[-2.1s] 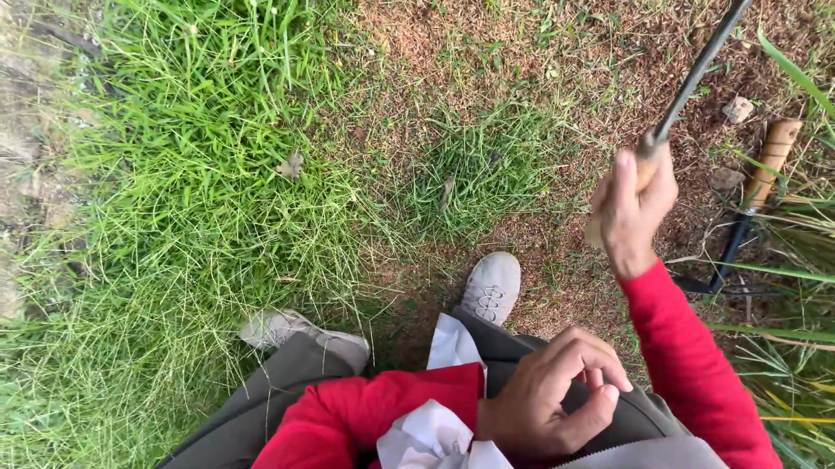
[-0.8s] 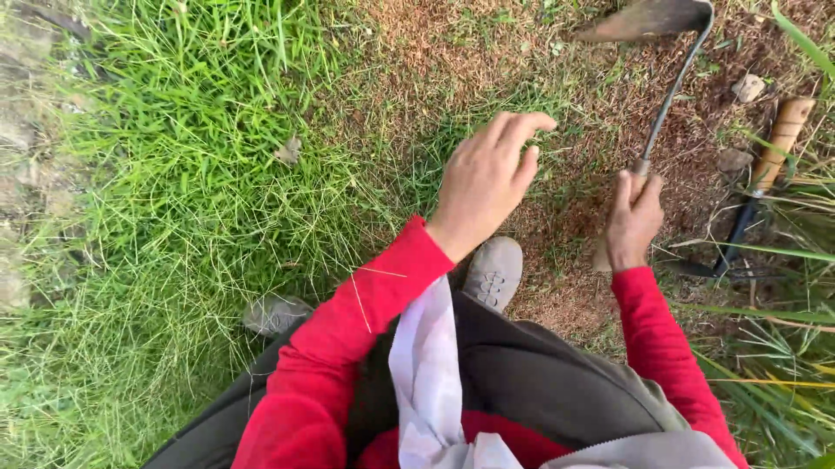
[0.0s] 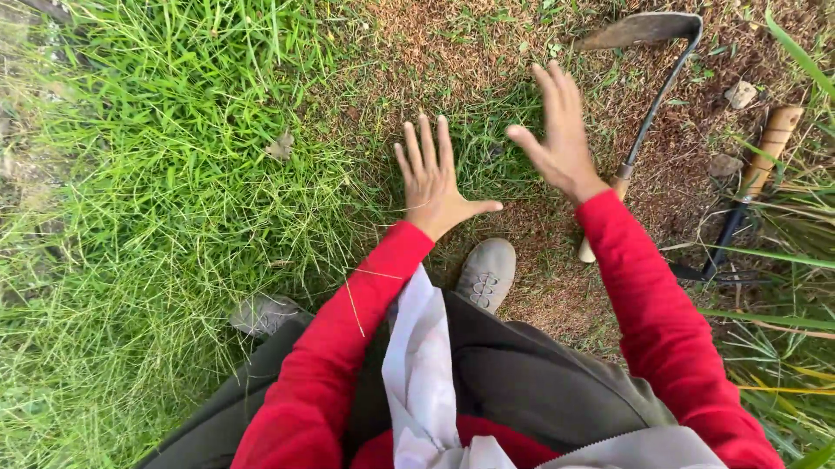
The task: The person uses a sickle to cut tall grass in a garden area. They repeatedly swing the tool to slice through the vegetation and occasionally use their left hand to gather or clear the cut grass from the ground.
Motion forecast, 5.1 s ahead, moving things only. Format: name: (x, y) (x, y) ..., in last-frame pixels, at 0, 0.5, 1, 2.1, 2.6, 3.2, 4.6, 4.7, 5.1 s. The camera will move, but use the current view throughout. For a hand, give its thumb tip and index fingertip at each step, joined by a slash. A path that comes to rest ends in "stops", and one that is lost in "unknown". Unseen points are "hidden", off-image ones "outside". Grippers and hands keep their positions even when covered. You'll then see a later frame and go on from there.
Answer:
sickle with wooden handle: (650, 117) (650, 117) (650, 117) (715, 61) (752, 148) (679, 109) outside (81, 310) (31, 299)
clump of cut grass: (485, 150) (488, 188) (423, 83) hidden hidden hidden hidden hidden hidden
left hand: (503, 201)/(434, 115) (467, 194)/(482, 150) (370, 111)/(397, 105) (340, 193)/(357, 133) (378, 244)/(385, 204) (399, 173)/(313, 126) (387, 214)/(365, 197) (382, 207)/(364, 196) (376, 210)/(365, 203)
right hand: (510, 127)/(540, 68) (495, 212)/(499, 188) (599, 165)/(623, 151) (626, 154)/(668, 136) (632, 198)/(646, 196) (571, 158)/(573, 160) (416, 182)/(423, 177) (406, 200)/(410, 192) (400, 180)/(406, 177)

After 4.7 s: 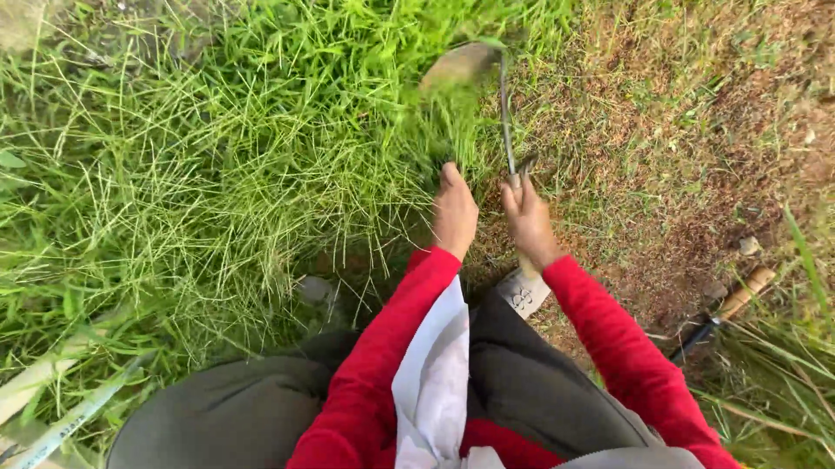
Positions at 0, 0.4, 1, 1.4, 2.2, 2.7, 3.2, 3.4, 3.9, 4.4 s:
sickle with wooden handle: (506, 130) (537, 102) (510, 148) (570, 182) (523, 153) (588, 223) (551, 165) (554, 158) (520, 190) (624, 141)
tuft of long green grass: (450, 133) (450, 142) (460, 148) (479, 175) hidden hidden hidden hidden hidden hidden
left hand: (462, 189)/(455, 172) (451, 189)/(447, 178) (449, 195)/(441, 180) (471, 236)/(463, 209) (397, 416)/(428, 397) outside (361, 433)/(405, 404) (332, 390)/(360, 365) (325, 235)/(377, 202) (458, 157)/(434, 115)
right hand: (504, 190)/(505, 186) (517, 172)/(517, 173) (518, 204)/(524, 199) (570, 246)/(573, 254) (528, 212)/(538, 213) (581, 294)/(596, 303) (543, 218)/(549, 221) (543, 227)/(550, 229) (523, 251)/(536, 245) (575, 199)/(573, 206)

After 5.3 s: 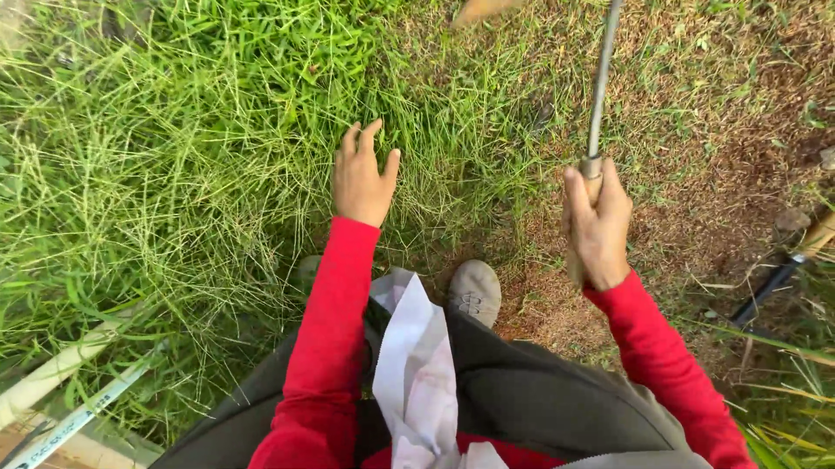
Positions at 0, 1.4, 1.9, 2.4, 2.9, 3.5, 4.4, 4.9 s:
sickle with wooden handle: (601, 85) (558, 108) (508, 74) (606, 31) (593, 38) (508, 16) (558, 21) (562, 5)
left hand: (396, 153)/(374, 121) (462, 194)/(457, 148) (391, 151)/(338, 81) (479, 152)/(470, 114) (390, 146)/(375, 116) (417, 98)/(407, 60) (470, 38)/outside (468, 81)/(444, 39)
right hand: (564, 175)/(569, 185) (556, 192)/(566, 195) (514, 163)/(527, 155) (561, 96)/(567, 96) (556, 126)/(566, 131) (496, 106)/(504, 106) (537, 111)/(543, 120) (539, 96)/(545, 103)

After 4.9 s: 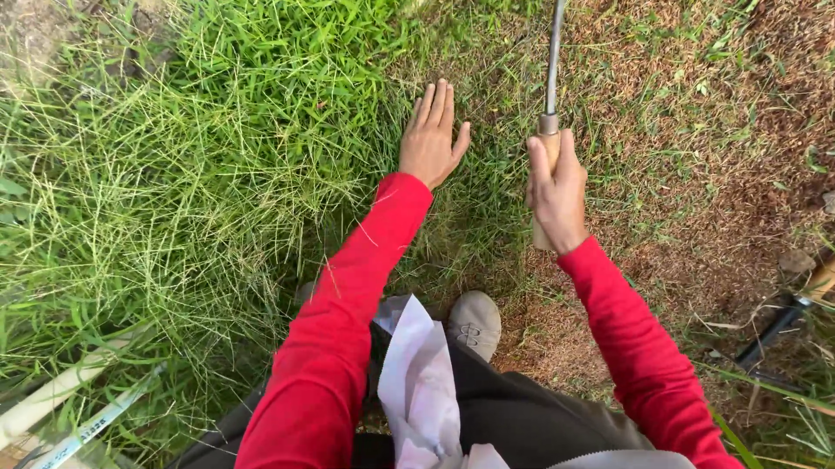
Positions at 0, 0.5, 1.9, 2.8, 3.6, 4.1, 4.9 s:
sickle with wooden handle: (555, 59) (503, 80) (568, 53) (597, 147) (474, 44) (488, 133) (458, 67)
left hand: (467, 123)/(445, 84) (326, 318)/(360, 306) (364, 338)/(354, 333) (394, 88)/(364, 30) (377, 189)/(378, 157) (409, 277)/(418, 262) (396, 333)/(407, 325)
right hand: (534, 142)/(539, 148) (501, 162)/(505, 164) (543, 130)/(552, 133) (583, 242)/(591, 240) (478, 137)/(487, 137) (513, 215)/(524, 215) (455, 148)/(473, 148)

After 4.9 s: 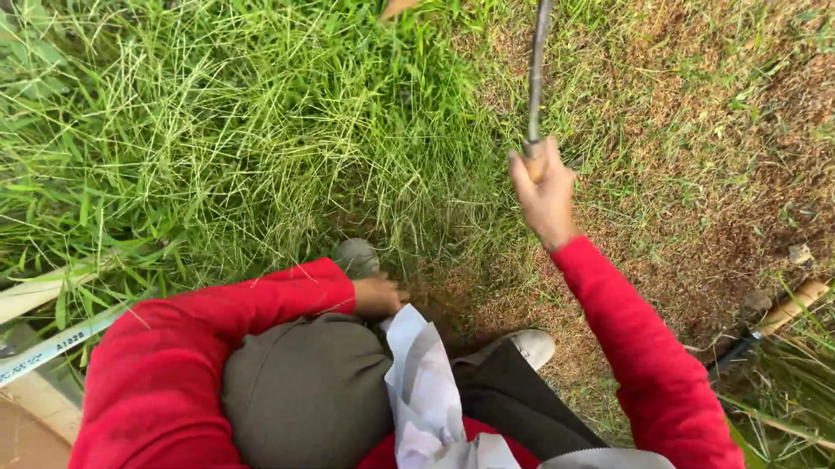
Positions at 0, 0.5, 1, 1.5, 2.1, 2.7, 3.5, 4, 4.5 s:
sickle with wooden handle: (536, 78) (472, 96) (531, 153) (495, 119) (474, 106) (532, 159) (514, 92) (495, 108) (546, 193)
left hand: (391, 318)/(403, 313) (435, 298)/(451, 297) (444, 318)/(467, 325) (447, 302)/(471, 311) (441, 304)/(465, 312) (439, 142)/(431, 86) (404, 208)/(416, 180) (402, 216)/(417, 186) (413, 217)/(414, 178)
right hand: (511, 153)/(526, 158) (493, 179)/(500, 166) (540, 233)/(545, 236) (516, 184)/(530, 183) (496, 183)/(511, 178) (546, 237)/(554, 233) (536, 185)/(549, 187) (515, 187)/(530, 185) (571, 273)/(584, 278)

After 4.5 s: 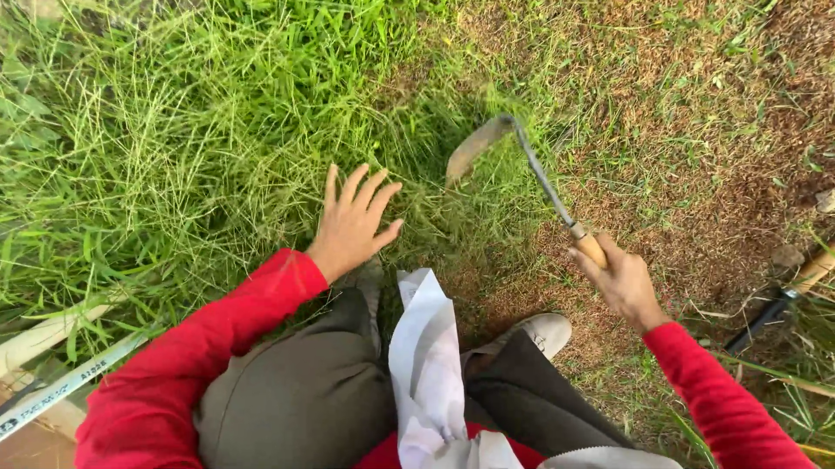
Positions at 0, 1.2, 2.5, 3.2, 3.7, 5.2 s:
sickle with wooden handle: (539, 176) (483, 121) (491, 148) (527, 167) (671, 120) (522, 72)
left hand: (400, 223)/(394, 184) (402, 239)/(411, 232) (387, 198)/(393, 185) (383, 205)/(391, 195) (381, 227)/(393, 223) (379, 265)/(392, 254)
right hand: (576, 256)/(591, 258) (511, 190)/(525, 187) (520, 228)/(535, 221) (551, 238)/(565, 227) (615, 202)/(627, 196) (532, 159)/(548, 154)

